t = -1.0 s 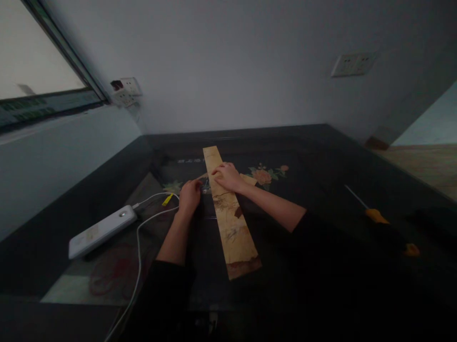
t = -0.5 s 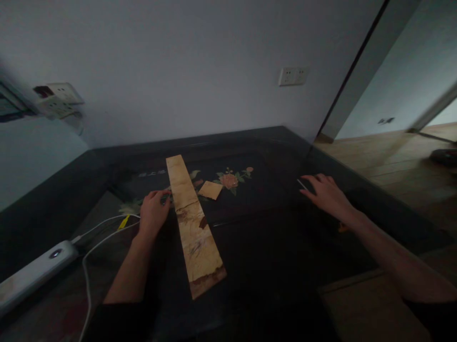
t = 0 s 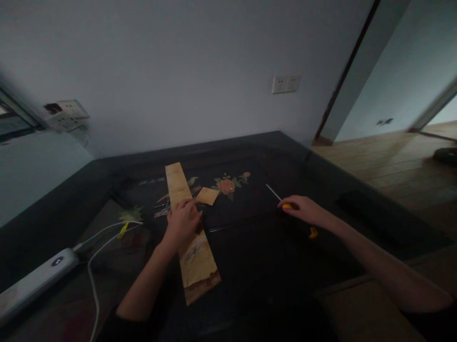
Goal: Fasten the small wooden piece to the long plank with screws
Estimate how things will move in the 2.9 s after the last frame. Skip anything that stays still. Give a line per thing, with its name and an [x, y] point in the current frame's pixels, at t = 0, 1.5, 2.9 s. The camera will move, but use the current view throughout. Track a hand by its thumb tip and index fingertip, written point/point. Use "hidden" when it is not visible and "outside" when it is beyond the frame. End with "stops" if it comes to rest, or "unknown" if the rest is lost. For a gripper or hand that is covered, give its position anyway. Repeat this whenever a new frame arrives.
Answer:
yellow and black screwdriver: [294, 212] [194, 191] [198, 206]
right hand: [285, 208]/[278, 208] [192, 188]/[191, 185] [209, 200]/[206, 193]

